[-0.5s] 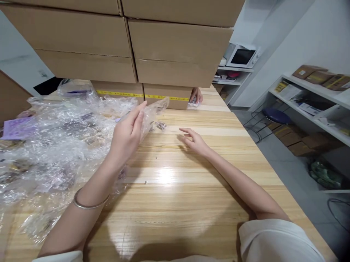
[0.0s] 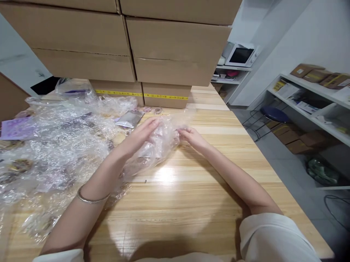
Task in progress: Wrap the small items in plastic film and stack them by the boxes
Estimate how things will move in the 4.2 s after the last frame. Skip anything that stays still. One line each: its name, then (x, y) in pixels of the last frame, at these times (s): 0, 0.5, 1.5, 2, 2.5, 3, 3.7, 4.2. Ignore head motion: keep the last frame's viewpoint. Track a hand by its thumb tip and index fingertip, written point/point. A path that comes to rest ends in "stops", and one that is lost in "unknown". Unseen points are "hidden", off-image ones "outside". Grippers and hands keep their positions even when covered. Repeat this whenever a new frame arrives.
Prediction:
clear plastic film sheet: (161, 138) (186, 159) (189, 172) (194, 174) (188, 190) (185, 188) (179, 185) (179, 188)
dark and clear bead bracelet: (161, 124) (161, 124) (161, 124) (161, 124) (161, 124) (161, 124) (154, 130) (169, 108)
white bead bracelet: (150, 127) (150, 127) (150, 127) (150, 127) (150, 127) (150, 127) (150, 133) (164, 106)
right hand: (176, 130)/(176, 131) (202, 122)/(196, 136) (211, 141)/(204, 146) (227, 137)/(224, 141) (173, 147)/(169, 142) (164, 123)/(167, 122) (156, 136)/(151, 131) (166, 116)/(168, 110)

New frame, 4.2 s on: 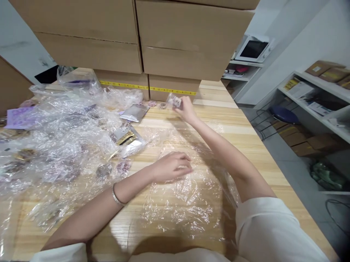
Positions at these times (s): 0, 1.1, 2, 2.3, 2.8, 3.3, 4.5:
clear plastic film sheet: (185, 186) (184, 173) (184, 173) (184, 173) (183, 165) (183, 145) (181, 140)
dark and clear bead bracelet: (176, 103) (185, 142) (187, 153) stops
white bead bracelet: (171, 100) (180, 144) (176, 151) (178, 151) (173, 150) stops
left hand: (191, 171)/(191, 169) (165, 131)/(156, 137) (179, 154)/(178, 147) (182, 162)/(189, 155) (192, 201)/(183, 177) (156, 141)/(153, 136) (167, 158)/(168, 140)
right hand: (173, 110)/(174, 104) (177, 151)/(180, 145) (185, 159)/(188, 142) (194, 191)/(191, 176) (201, 180)/(201, 183) (219, 152)/(215, 147) (199, 153)/(198, 136)

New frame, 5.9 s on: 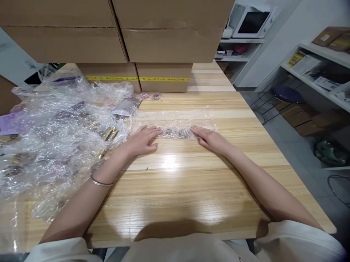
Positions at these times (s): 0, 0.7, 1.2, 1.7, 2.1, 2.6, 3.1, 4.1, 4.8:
clear plastic film sheet: (176, 128) (180, 133) (179, 132) (178, 138) (176, 135) (180, 134) (196, 133) (181, 129) (183, 133)
left hand: (156, 145)/(162, 132) (151, 130)/(150, 133) (156, 140)/(162, 135) (152, 134)/(152, 129) (141, 124)/(140, 122) (159, 138)/(153, 145) (178, 142)/(176, 128) (188, 151)/(188, 138) (178, 141)/(182, 132)
right hand: (199, 139)/(189, 130) (208, 130)/(212, 138) (204, 139)/(196, 132) (204, 134)/(205, 128) (186, 144)/(178, 137) (187, 147)/(180, 134) (182, 147)/(175, 137) (197, 135)/(188, 129) (188, 148)/(184, 132)

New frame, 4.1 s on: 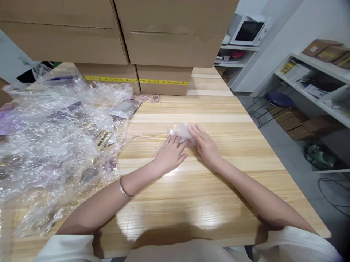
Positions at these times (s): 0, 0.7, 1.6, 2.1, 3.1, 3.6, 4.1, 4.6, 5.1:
clear plastic film sheet: (182, 133) (184, 138) (193, 89) stops
clear plastic film sheet: hidden hidden (127, 133) (155, 142) (202, 138) (183, 138) (179, 134) (181, 141) (181, 156)
left hand: (187, 154)/(187, 141) (178, 144)/(182, 136) (157, 133)/(152, 129) (172, 129)/(175, 130) (167, 114)/(168, 118) (174, 122)/(173, 126) (156, 120)/(157, 124) (160, 123)/(159, 127) (150, 132)/(149, 134)
right hand: (197, 139)/(188, 132) (188, 152)/(184, 135) (190, 94)/(200, 90) (180, 140)/(181, 120) (182, 113)/(188, 115) (195, 103)/(191, 120) (196, 122)/(195, 124) (198, 125)/(202, 128) (213, 155)/(222, 163)

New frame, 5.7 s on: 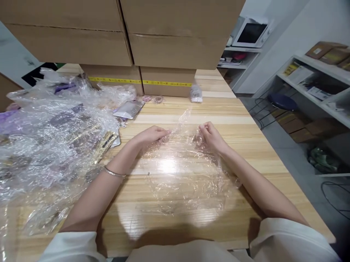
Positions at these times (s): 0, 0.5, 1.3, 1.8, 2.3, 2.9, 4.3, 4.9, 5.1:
clear plastic film sheet: (185, 166) (183, 149) (193, 140) (193, 146) (191, 148) (183, 148) hidden (187, 150) (187, 150)
pink bead bracelet: (147, 98) (147, 98) (147, 98) (147, 98) (147, 98) (147, 98) (146, 102) (182, 102) (198, 144)
brownish bead bracelet: (159, 100) (159, 100) (159, 100) (159, 100) (159, 100) (159, 100) (159, 105) (186, 100) (202, 143)
left hand: (173, 132)/(163, 138) (153, 115)/(152, 116) (184, 167)/(177, 141) (184, 167)/(177, 142) (181, 177)/(178, 147) (164, 116)/(160, 114) (163, 109)/(158, 104) (184, 106)/(178, 100) (202, 149)/(201, 140)
right hand: (198, 126)/(202, 129) (209, 119)/(207, 127) (222, 119)/(224, 133) (228, 140)/(235, 150) (208, 120)/(211, 126) (189, 133)/(186, 123) unknown

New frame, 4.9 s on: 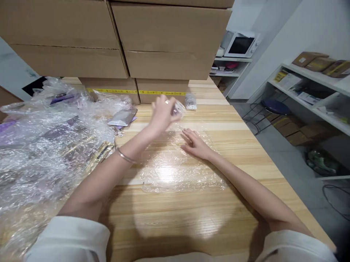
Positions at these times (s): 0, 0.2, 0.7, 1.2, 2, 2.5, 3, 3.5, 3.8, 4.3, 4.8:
clear plastic film sheet: (180, 160) (180, 160) (180, 160) (180, 160) (180, 160) (183, 155) (185, 143) (185, 141) (183, 141) (180, 141) (179, 142)
pink bead bracelet: (176, 111) (193, 151) (181, 150) (181, 144) (182, 147) (179, 150) (179, 150) (179, 150) (179, 150) (179, 150) (180, 144)
brownish bead bracelet: (179, 109) (197, 150) (193, 153) (191, 151) (193, 151) (192, 152) (192, 152) (192, 152) (192, 152) (192, 152) (195, 145)
left hand: (179, 114)/(173, 109) (197, 156)/(196, 147) (179, 158)/(182, 147) (185, 148)/(185, 134) (188, 146)/(181, 142) (161, 181)/(166, 178) (157, 137)/(154, 140) (156, 136)/(155, 132) (172, 164)/(179, 146) (153, 150)/(160, 144) (154, 136)/(151, 143)
right hand: (183, 145)/(181, 131) (204, 137)/(197, 128) (195, 159)/(191, 150) (191, 157)/(190, 146) (191, 151)/(196, 153) (215, 180)/(206, 178) (214, 142)/(214, 146) (215, 139)/(220, 140) (195, 167)/(191, 145) (206, 154)/(197, 147) (214, 142)/(210, 142)

